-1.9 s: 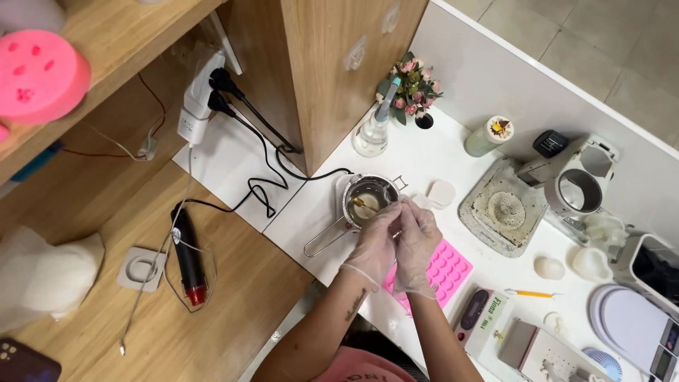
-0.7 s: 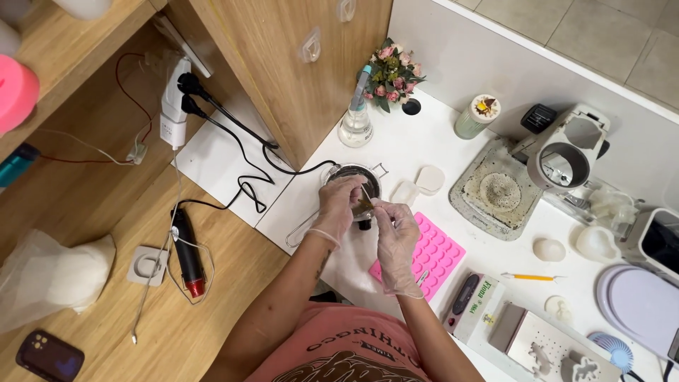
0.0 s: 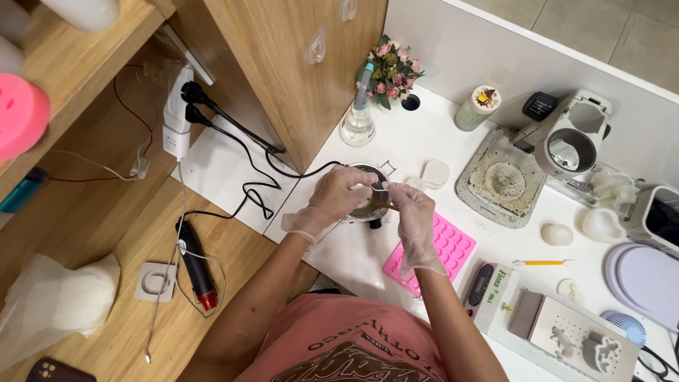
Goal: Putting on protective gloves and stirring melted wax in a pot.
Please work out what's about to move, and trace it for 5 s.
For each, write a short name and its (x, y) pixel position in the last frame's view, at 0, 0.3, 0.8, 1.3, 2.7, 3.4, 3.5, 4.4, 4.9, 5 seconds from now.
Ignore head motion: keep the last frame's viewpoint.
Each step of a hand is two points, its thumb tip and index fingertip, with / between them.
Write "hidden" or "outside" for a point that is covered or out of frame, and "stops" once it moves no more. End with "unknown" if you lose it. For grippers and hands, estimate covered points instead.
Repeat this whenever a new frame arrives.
thin white candle wick: (379, 189) (369, 185) (370, 181) (368, 195) (373, 182) (380, 176) (380, 175) (381, 173) (371, 178) (369, 178)
left hand: (366, 191)/(370, 181) (360, 193)/(359, 194) (359, 199)/(359, 203) (358, 210)/(358, 214) (364, 189)/(367, 194) (373, 183)/(373, 180) (377, 186)/(374, 180) (364, 185)/(364, 188) (351, 173)/(351, 175) (352, 175)/(353, 174)
right hand: (392, 187)/(386, 188) (386, 180)/(381, 180) (366, 194)/(360, 195) (376, 181)/(372, 182) (386, 173)/(382, 173) (388, 177)/(384, 178) (388, 176)/(386, 181) (406, 160)/(402, 160) (400, 189)/(398, 191) (406, 183)/(402, 187)

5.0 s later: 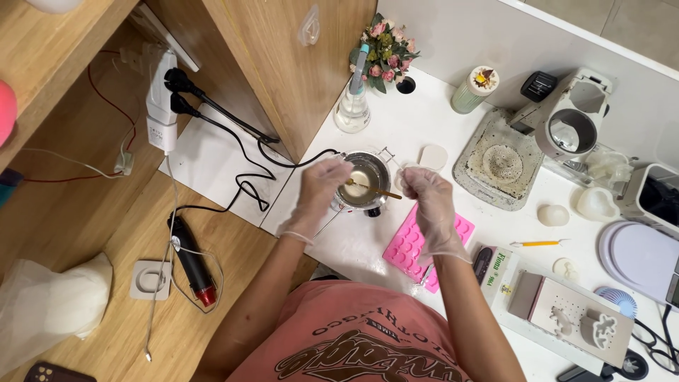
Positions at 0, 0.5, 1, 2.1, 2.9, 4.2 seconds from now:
thin white candle wick: (368, 170) (359, 174) (372, 186) (369, 189) (479, 210) hidden
left hand: (351, 167)/(352, 165) (363, 175)/(364, 173) (352, 165)/(353, 166) (358, 168)/(359, 168) (348, 171)/(353, 168) (372, 191)/(369, 187)
right hand: (407, 173)/(403, 177) (377, 193)/(376, 200) (390, 205)/(389, 211) (380, 204)/(387, 217) (501, 239)/(487, 238) (648, 147)/(635, 150)

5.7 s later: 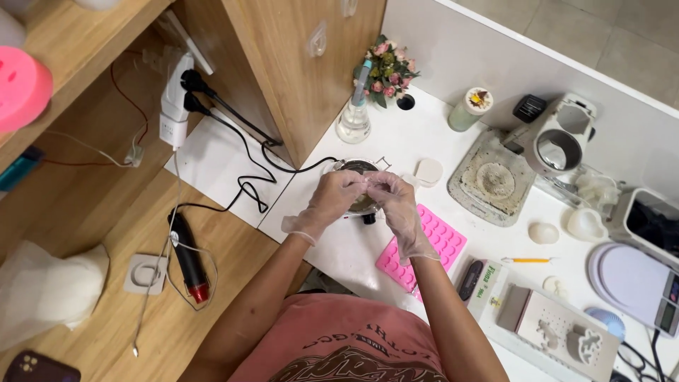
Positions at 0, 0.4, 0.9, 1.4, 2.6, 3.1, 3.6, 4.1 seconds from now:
left hand: (363, 185)/(365, 187) (360, 195)/(368, 183) (356, 190)/(365, 172) (363, 184)/(362, 181) (367, 179)/(361, 162) (366, 178)/(361, 165) (370, 182)/(360, 174) (371, 180)/(361, 178)
right hand: (370, 189)/(365, 177) (370, 184)/(368, 177) (382, 185)/(377, 177) (386, 189)/(382, 183) (372, 183)/(364, 181) (369, 184)/(365, 182) (377, 179)/(369, 177) (375, 187)/(368, 173)

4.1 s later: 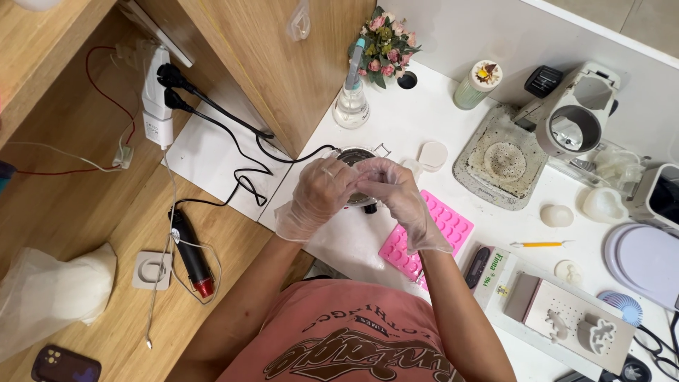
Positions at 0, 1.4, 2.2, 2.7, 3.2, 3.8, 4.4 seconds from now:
gold stirring spoon: hidden (360, 183) (361, 181) (373, 175) (371, 169) (363, 164) (356, 184)
left hand: (359, 177)/(348, 177) (308, 221)/(294, 194) (307, 220)/(309, 192) (305, 211)/(315, 190) (300, 213)/(316, 191) (292, 211)/(316, 191) (294, 210)/(314, 190)
right hand: (363, 185)/(357, 170) (375, 195)/(378, 195) (359, 194)/(374, 196) (380, 186)/(381, 179) (379, 176)/(377, 167) (373, 168)/(364, 163) (377, 181)/(361, 180)

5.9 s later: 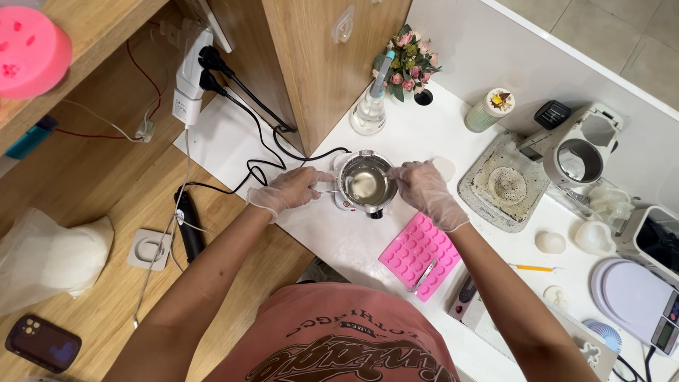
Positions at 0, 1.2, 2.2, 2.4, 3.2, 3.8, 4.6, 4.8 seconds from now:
gold stirring spoon: (384, 174) (394, 192) (380, 158) (383, 166) (394, 185) (387, 202) (393, 178) (391, 184)
left hand: (314, 196)/(334, 180) (332, 218)/(329, 193) (351, 214)/(352, 224) (354, 216)/(355, 227) (364, 218)/(365, 220) (366, 221)/(367, 220) (362, 217)/(363, 213) (364, 216)/(365, 221)
right hand: (398, 180)/(387, 178) (406, 188)/(406, 184) (385, 165)/(402, 164) (393, 169)/(404, 162) (405, 198)/(412, 193) (398, 215)/(398, 209) (405, 192)/(410, 191) (404, 191)/(415, 197)

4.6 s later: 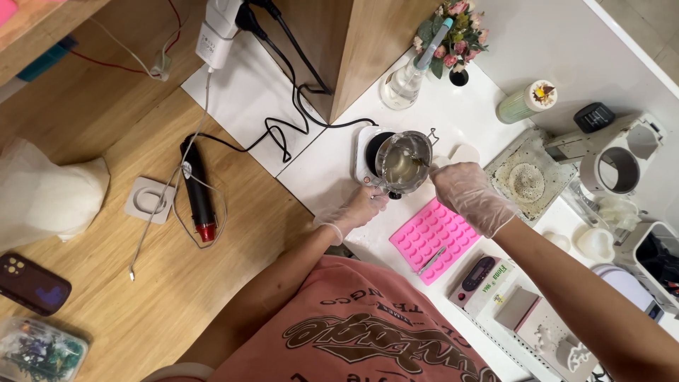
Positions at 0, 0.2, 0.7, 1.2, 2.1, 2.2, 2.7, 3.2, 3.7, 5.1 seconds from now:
small steel melting pot: (404, 161) (405, 162) (406, 162) (404, 160) (400, 155) (400, 155) (401, 152) (402, 145) stops
gold stirring spoon: (426, 163) (427, 169) (421, 185) (407, 190) (426, 161) (423, 160) (411, 155) stops
left hand: (387, 199)/(386, 195) (388, 198)/(387, 203) (389, 199)/(387, 199) (388, 198)/(386, 197) (385, 190)/(382, 195) (384, 189)/(379, 185) (381, 184)/(366, 179) (380, 176)/(357, 167) (350, 173)/(334, 154) (385, 248)/(386, 240)
right hand: (440, 180)/(444, 180) (441, 179)/(450, 187) (440, 188)/(435, 191) (420, 197)/(422, 199) (447, 167)/(439, 158) (446, 165)/(439, 154) (482, 200)/(484, 188) (410, 217)/(417, 213) (400, 208)/(401, 206) (498, 273)/(474, 270)

